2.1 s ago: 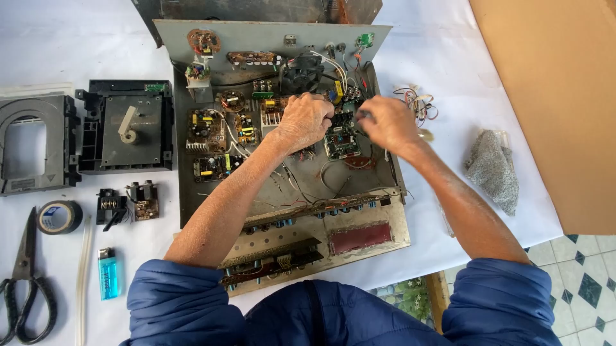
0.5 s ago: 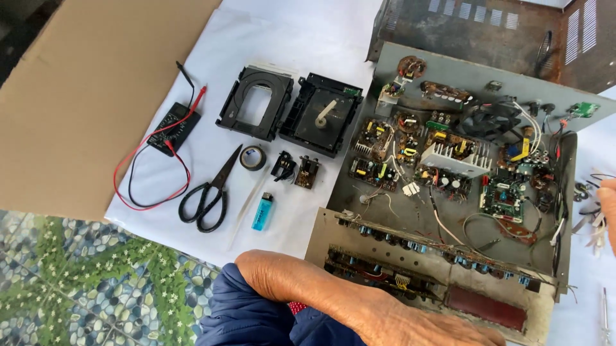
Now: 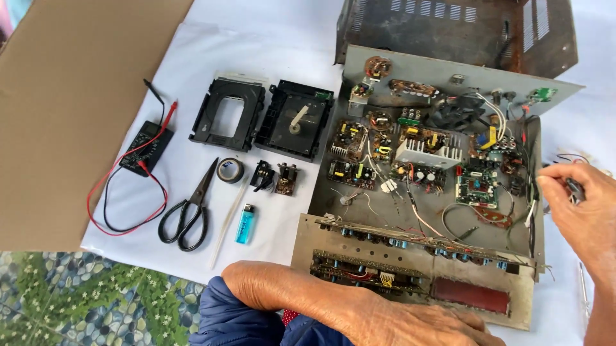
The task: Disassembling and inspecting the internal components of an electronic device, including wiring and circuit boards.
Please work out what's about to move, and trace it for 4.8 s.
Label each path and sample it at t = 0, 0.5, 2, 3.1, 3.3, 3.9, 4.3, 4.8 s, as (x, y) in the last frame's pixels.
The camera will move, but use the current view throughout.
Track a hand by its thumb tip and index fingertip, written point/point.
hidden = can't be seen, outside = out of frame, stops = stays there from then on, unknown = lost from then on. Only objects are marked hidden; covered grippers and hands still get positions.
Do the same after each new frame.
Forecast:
small black-handled paintbrush: (574, 188) (565, 194) (595, 199) outside outside outside outside outside
clear tester screwdriver: (583, 288) (583, 288) (583, 288) (583, 288) (583, 288) (583, 288) (603, 298) (566, 286)
right hand: (549, 178)/(542, 177) (542, 183)/(536, 186) (555, 196)/(550, 196) outside outside outside/(611, 307) (589, 306)/(597, 305) (598, 308)/(597, 307)

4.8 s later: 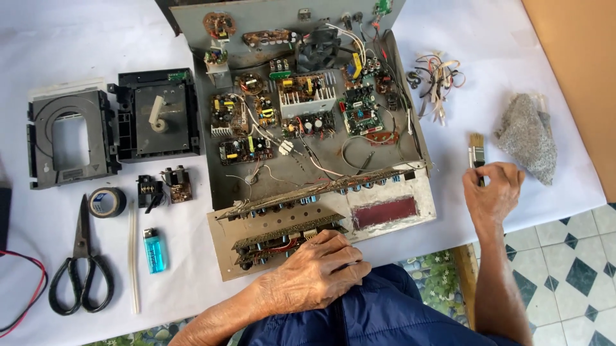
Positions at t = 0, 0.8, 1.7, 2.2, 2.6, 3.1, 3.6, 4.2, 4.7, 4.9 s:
clear tester screwdriver: (439, 175) (357, 189) (371, 72) (299, 77) (290, 85) (290, 84) (296, 74) (283, 109) stops
left hand: (359, 277)/(367, 265) (353, 198)/(361, 179) (277, 158)/(287, 148) (273, 169)/(266, 154) (288, 179)/(280, 170) (291, 183)/(287, 168) (271, 173)/(277, 163) (249, 155)/(251, 137) (262, 144)/(259, 125) (262, 145)/(258, 126)
right hand: (478, 176)/(477, 175) (368, 194)/(374, 186) (385, 73)/(384, 67) (300, 69)/(300, 73) (288, 77)/(290, 79) (290, 74)/(291, 76) (306, 61)/(302, 65) (283, 105)/(281, 101) (281, 115)/(280, 107) (284, 108)/(284, 103)

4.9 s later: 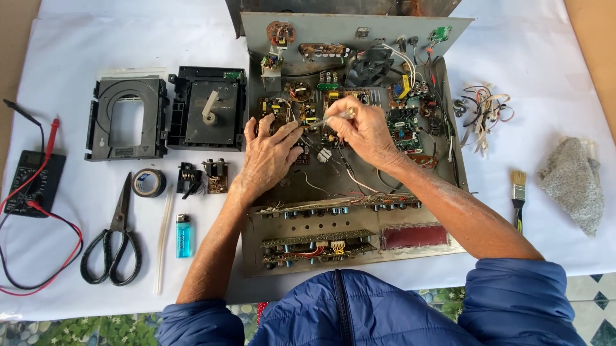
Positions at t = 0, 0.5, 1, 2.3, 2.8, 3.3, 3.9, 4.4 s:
clear tester screwdriver: (329, 118) (326, 123) (327, 125) (331, 132) (327, 131) (308, 128) (314, 130) (315, 127)
left hand: (300, 150)/(299, 131) (303, 149)/(300, 132) (300, 152)/(297, 134) (305, 153)/(304, 139) (292, 147)/(295, 138) (290, 161)/(288, 144) (289, 152)/(289, 141) (290, 151)/(289, 141)
right hand: (330, 117)/(330, 113) (326, 120)/(327, 116) (323, 125)/(324, 119) (327, 130)/(333, 129) (325, 121)/(326, 121) (306, 124)/(310, 124) (312, 122)/(315, 123) (313, 124)/(315, 126)

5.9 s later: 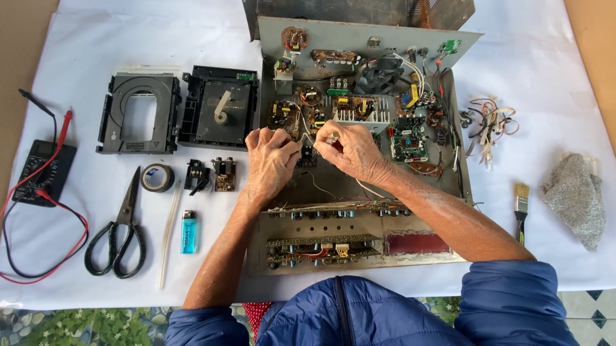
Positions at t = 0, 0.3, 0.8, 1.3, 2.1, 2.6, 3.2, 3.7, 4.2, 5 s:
clear tester screwdriver: (321, 143) (320, 145) (366, 130) (393, 138) (390, 139) (383, 138) (381, 140) (378, 141) (372, 143) (378, 141)
left hand: (299, 154)/(298, 146) (299, 157)/(298, 148) (300, 155)/(299, 147) (299, 156)/(298, 148) (337, 128)/(342, 117) (341, 117)/(344, 117) (352, 121)/(358, 117) stops
right hand: (318, 139)/(320, 143) (317, 144)/(320, 144) (362, 136)/(360, 127) (390, 140)/(395, 132) (396, 144)/(398, 135) (389, 139)/(401, 136) (385, 144)/(396, 134) (383, 151)/(393, 143) (390, 152)/(393, 154) (388, 154)/(397, 149)

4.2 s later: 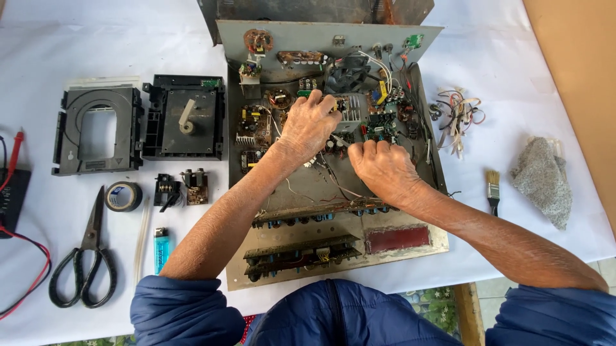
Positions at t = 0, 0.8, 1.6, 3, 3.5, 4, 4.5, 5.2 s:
clear tester screwdriver: (346, 144) (352, 142) (354, 139) (352, 142) (349, 146) (348, 144) (351, 144) (359, 139)
right hand: (364, 152)/(368, 154) (363, 154)/(371, 150) (363, 143)/(371, 138) (369, 146)/(368, 145) (362, 152)/(366, 153) (358, 152)/(363, 146) (361, 148)/(373, 150) (365, 148)/(364, 141)

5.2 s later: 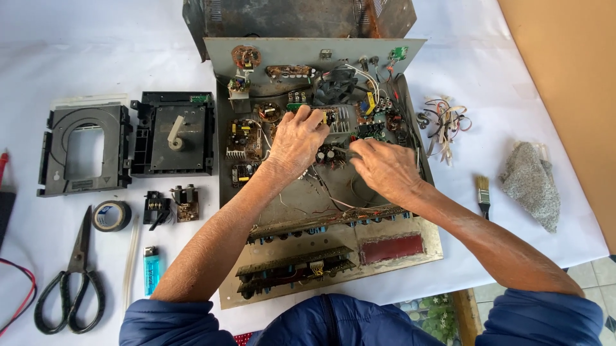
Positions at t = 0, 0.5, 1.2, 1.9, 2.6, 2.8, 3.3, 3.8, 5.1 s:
clear tester screwdriver: (347, 152) (372, 156) (370, 160) (381, 164) (432, 135) (424, 134) (408, 134) (413, 146) (397, 139)
left hand: (316, 135)/(317, 137) (316, 136)/(319, 136) (314, 138)/(320, 138) (316, 144)/(318, 140) (326, 167)/(343, 146) (330, 162)/(342, 148) (355, 137)/(361, 133) (361, 136)/(366, 132) (357, 133)/(356, 126)
right hand: (354, 160)/(353, 153) (360, 157)/(362, 151) (358, 161)/(361, 160) (371, 163)/(371, 156) (443, 137)/(440, 130) (436, 135)/(434, 128) (412, 134)/(410, 129) (413, 146)/(412, 142) (401, 137)/(398, 135)

